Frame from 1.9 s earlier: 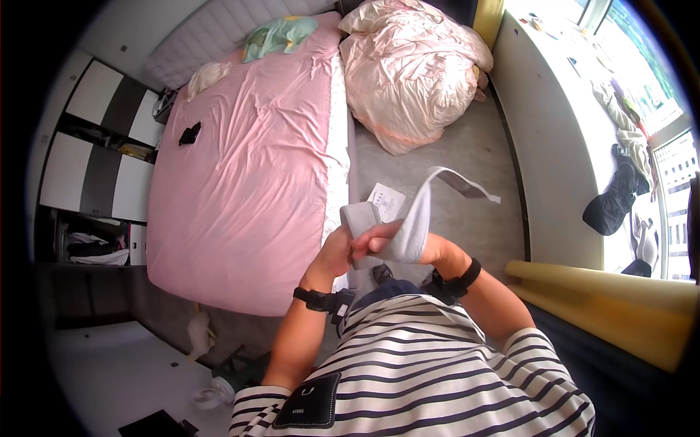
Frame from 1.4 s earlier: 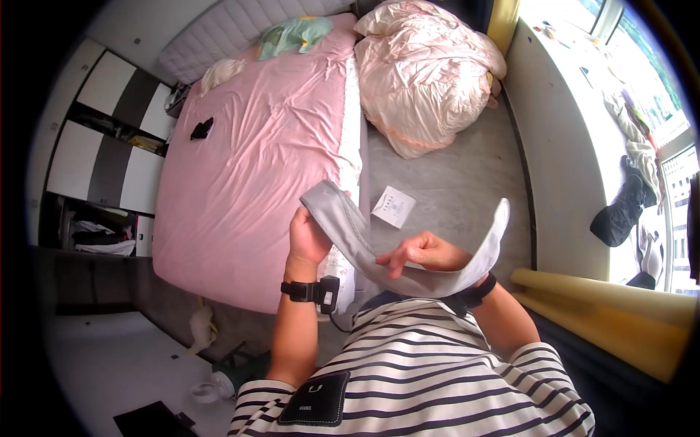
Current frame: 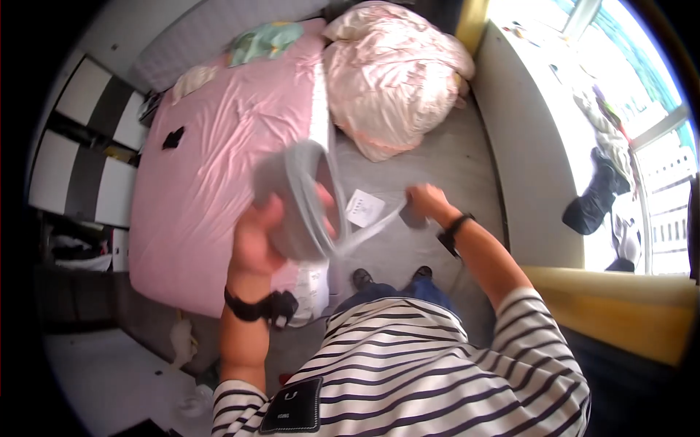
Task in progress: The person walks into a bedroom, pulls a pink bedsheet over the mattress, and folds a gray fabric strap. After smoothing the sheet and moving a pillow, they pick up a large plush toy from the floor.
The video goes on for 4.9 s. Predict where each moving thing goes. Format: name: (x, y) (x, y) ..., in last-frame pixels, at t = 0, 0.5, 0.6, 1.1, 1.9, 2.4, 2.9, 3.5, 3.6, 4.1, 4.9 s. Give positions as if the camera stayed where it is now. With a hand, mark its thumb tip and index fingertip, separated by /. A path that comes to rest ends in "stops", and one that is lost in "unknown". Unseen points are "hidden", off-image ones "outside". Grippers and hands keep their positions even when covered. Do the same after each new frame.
gray fabric strap: (306, 205) (350, 198) (347, 193) (352, 206) (333, 200) (268, 209) (289, 148) (397, 57) (406, 43) (392, 5) outside
left hand: (279, 207)/(308, 185) (332, 174)/(360, 172) (329, 169)/(357, 165) (333, 192)/(335, 174) (328, 201)/(311, 193) (263, 208)/(275, 205) (285, 152)/(297, 151) (377, 48)/(388, 55) (391, 32)/(399, 39) (391, 1)/(386, 5) (421, 91)/(424, 94)
right hand: (416, 200)/(413, 196) (395, 242)/(387, 238) (399, 254)/(388, 250) (418, 261)/(409, 257) (325, 155)/(309, 178) (301, 170)/(311, 182) (294, 149)/(309, 151) (407, 58)/(404, 58) (413, 44)/(415, 47) (399, 11)/(404, 11) outside

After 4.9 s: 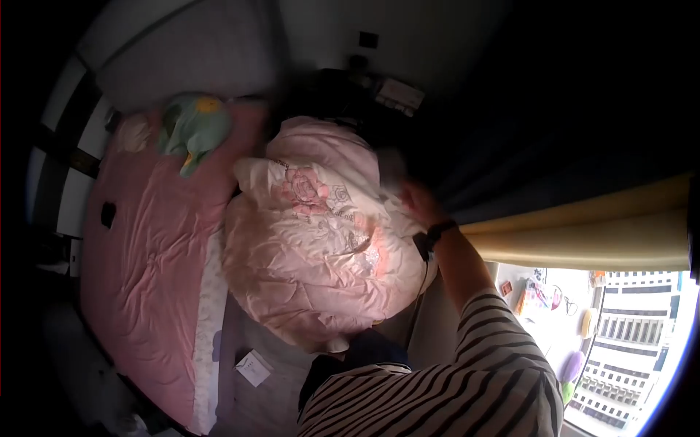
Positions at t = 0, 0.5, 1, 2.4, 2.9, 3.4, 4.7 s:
pink bedsheet: (153, 257) (153, 257) (153, 257) (153, 257) (147, 347) (137, 346) (151, 327)
left hand: (274, 405)/(276, 407) outside outside outside (183, 423)/(190, 424) (189, 432)/(189, 431) outside
right hand: (405, 181)/(404, 191) (361, 260)/(360, 258) (389, 337)/(390, 340) (207, 414)/(211, 413) outside stops

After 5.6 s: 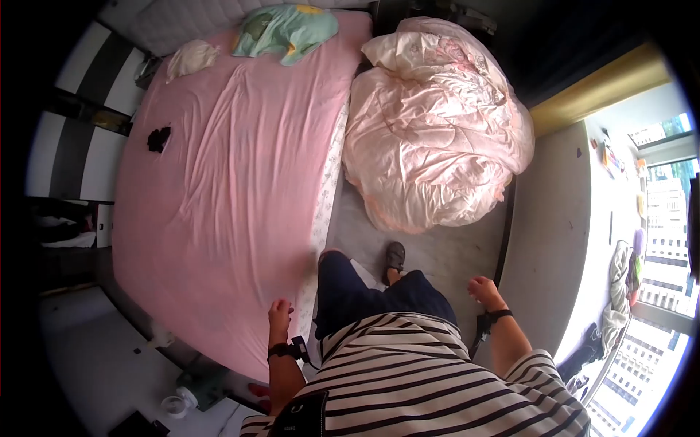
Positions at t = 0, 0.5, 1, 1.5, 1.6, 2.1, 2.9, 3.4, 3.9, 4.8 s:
pink bedsheet: (230, 186) (230, 186) (230, 186) (230, 186) (230, 186) (230, 186) (279, 72) (277, 82) (261, 129) (274, 122)
left hand: (287, 302)/(287, 301) (269, 292)/(271, 293) (219, 267)/(221, 267) (253, 288)/(260, 291) (243, 285)/(249, 287) (191, 210)/(194, 217) (236, 142)/(235, 150) (221, 172)/(221, 182) (284, 102)/(282, 106) (280, 109)/(268, 113)
right hand: (471, 282)/(469, 284) (470, 254)/(470, 259) (549, 146)/(550, 151) (535, 43)/(536, 50) (554, 32)/(555, 38) outside (361, 14)/(366, 14) (350, 21)/(356, 23) (355, 20)/(356, 18) (355, 13)/(358, 11)

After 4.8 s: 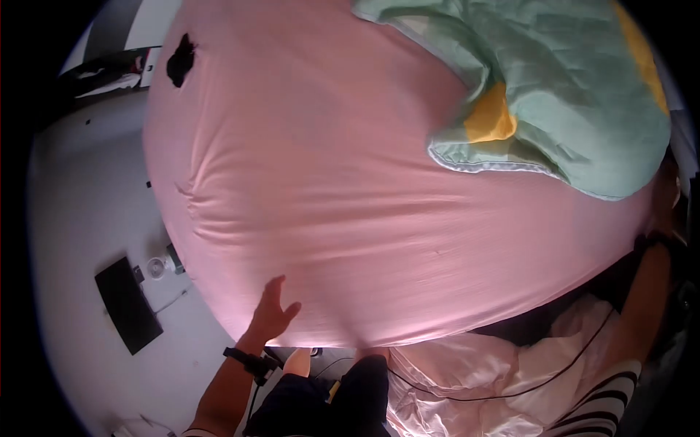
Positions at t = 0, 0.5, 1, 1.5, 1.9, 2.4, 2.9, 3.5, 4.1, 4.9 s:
pink bedsheet: (339, 180) (368, 196) (407, 207) (446, 230) (471, 233) (411, 218) (289, 175) (251, 234) (271, 282) (316, 96)
left hand: (297, 306)/(281, 279) (347, 274)/(325, 233) (342, 280)/(324, 236) (343, 287)/(322, 239) (337, 272)/(331, 244) (344, 281)/(323, 237) (303, 321)/(297, 297) (287, 355)/(287, 347) (278, 367)/(281, 365) (298, 400)/(303, 399)
right hand: (667, 160)/(672, 156) (665, 168)/(665, 165) (667, 172)/(658, 171) (661, 180)/(665, 189) (659, 192)/(665, 208) (609, 243)/(613, 261) (475, 318)/(471, 319) (409, 330)/(434, 327) (330, 338)/(335, 342) (337, 381)/(345, 380)

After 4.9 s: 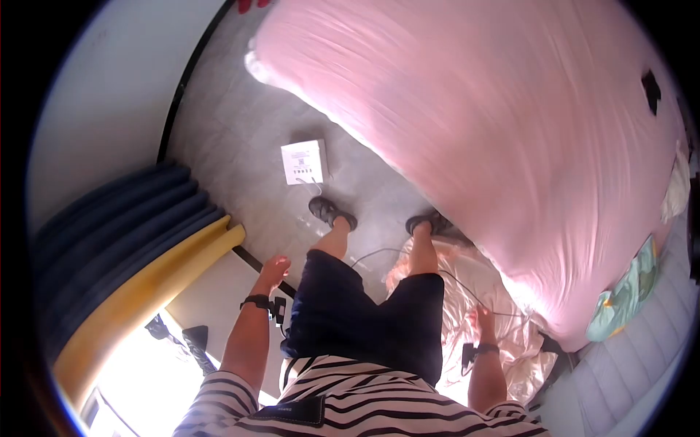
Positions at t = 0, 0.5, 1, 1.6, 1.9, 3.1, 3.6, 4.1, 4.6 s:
left hand: (289, 262)/(288, 260) (204, 275)/(208, 274) (184, 252)/(188, 257) (123, 69)/(126, 70) (153, 9)/(153, 10) unknown
right hand: (475, 306)/(474, 308) (365, 265)/(370, 268) (267, 128)/(273, 138) (216, 40)/(213, 52) (214, 27)/(215, 35) unknown

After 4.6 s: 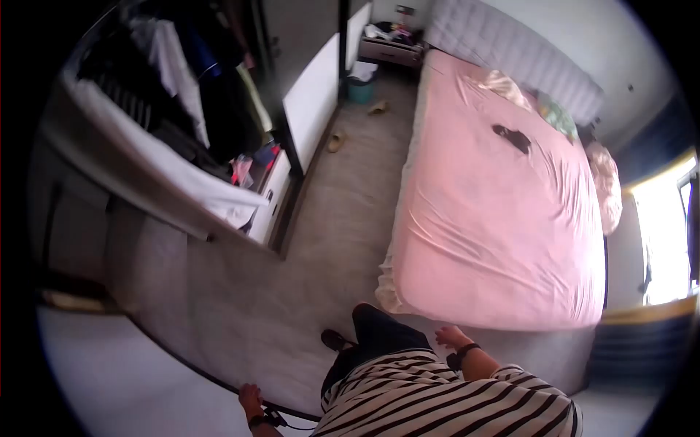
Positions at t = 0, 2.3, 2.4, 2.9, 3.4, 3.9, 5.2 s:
pink bedsheet: (498, 208) hidden (503, 250) (504, 244) (477, 214) stops

